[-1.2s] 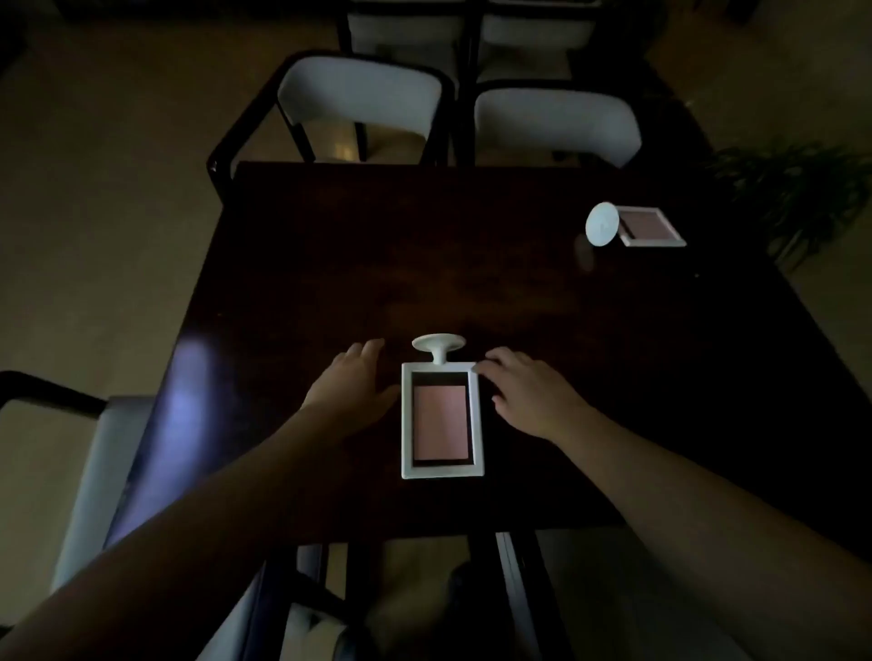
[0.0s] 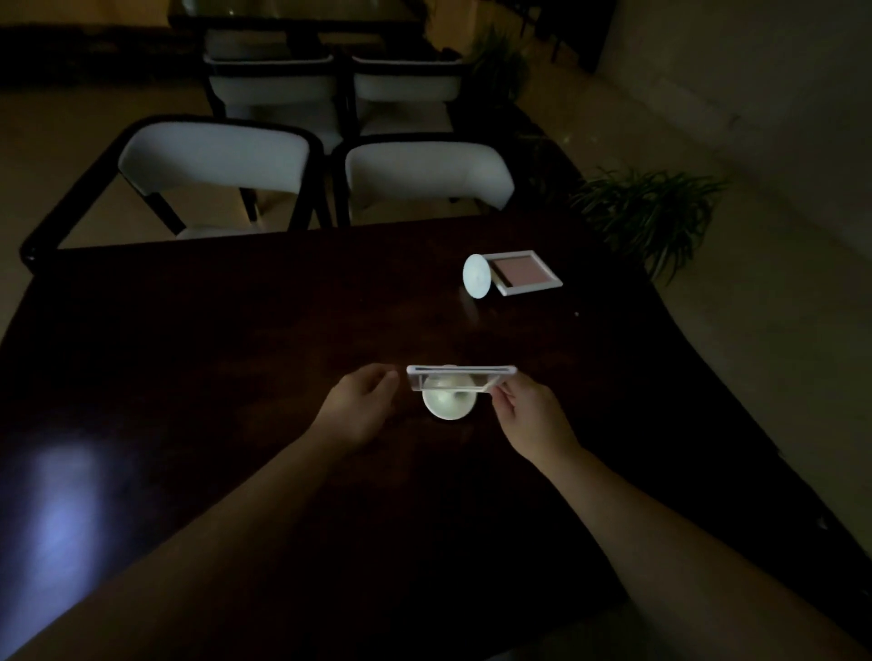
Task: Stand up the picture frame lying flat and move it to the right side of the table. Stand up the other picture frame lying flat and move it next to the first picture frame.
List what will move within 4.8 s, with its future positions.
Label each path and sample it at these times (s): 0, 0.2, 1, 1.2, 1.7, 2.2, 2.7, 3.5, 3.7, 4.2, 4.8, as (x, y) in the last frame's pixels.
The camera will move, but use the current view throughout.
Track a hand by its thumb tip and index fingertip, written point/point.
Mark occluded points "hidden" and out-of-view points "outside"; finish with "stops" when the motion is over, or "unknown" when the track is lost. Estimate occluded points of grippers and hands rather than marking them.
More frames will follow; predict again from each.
white pedestal picture frame with pink card: (458, 383) (501, 361) (598, 322) (627, 322) stops
white pedestal picture frame with pink and green card: (514, 273) (514, 273) (514, 273) (514, 273) (514, 273) (514, 273) (514, 272) (497, 287) (498, 324) (523, 337) (533, 357)
left hand: (394, 371)/(400, 373) (424, 391)/(415, 367) (453, 400)/(441, 370) (463, 405)/(450, 374) (464, 377)/(449, 340) (459, 322)/(443, 278) (448, 314)/(440, 272) (455, 336)/(423, 301) (469, 353)/(450, 326) (505, 396)/(513, 375) (499, 402)/(470, 361)
right hand: (494, 390)/(488, 382) (533, 371)/(528, 359) (626, 342)/(626, 332) (654, 340)/(655, 329) (615, 375)/(621, 375) (531, 306)/(536, 304) (512, 290)/(512, 298) (516, 325)/(514, 320) (519, 337)/(514, 329) (521, 377)/(529, 357) (527, 393)/(523, 376)

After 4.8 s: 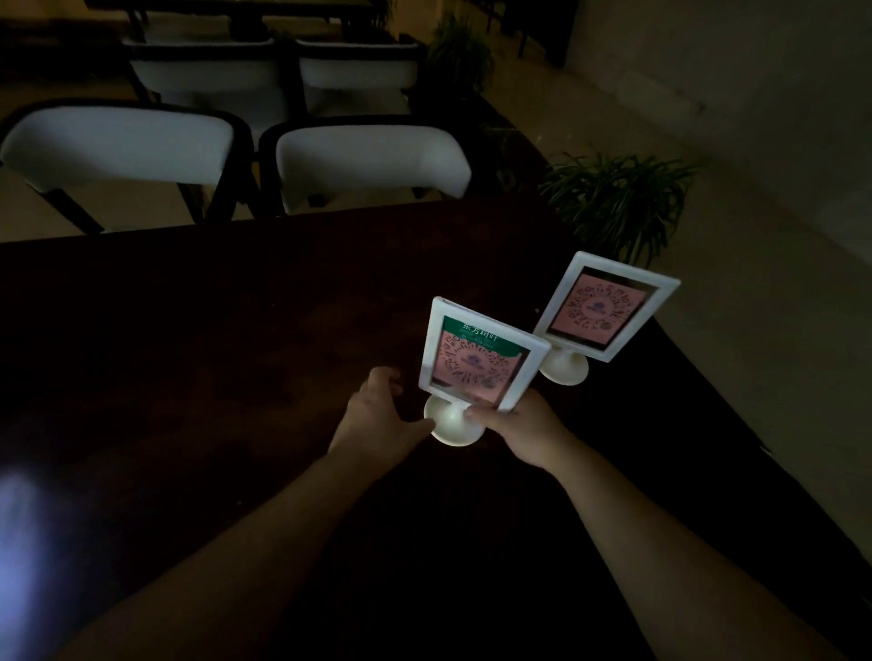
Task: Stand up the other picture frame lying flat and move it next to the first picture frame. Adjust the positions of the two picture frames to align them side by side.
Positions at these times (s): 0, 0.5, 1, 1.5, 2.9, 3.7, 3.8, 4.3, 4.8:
white pedestal picture frame with pink and green card: (473, 368) (481, 367) (477, 369) (480, 362) (509, 341) stops
left hand: (434, 427)/(400, 374) (456, 432)/(437, 398) (433, 505)/(406, 413) (448, 501)/(444, 424) (515, 448)/(498, 382) (523, 438)/(501, 373) stops
right hand: (471, 413)/(468, 390) (492, 418)/(509, 397) (488, 502)/(500, 450) (489, 493)/(482, 432) (560, 369)/(586, 373) (559, 357)/(575, 353) (558, 359)/(574, 354) (637, 263)/(627, 214) (614, 276)/(594, 267)

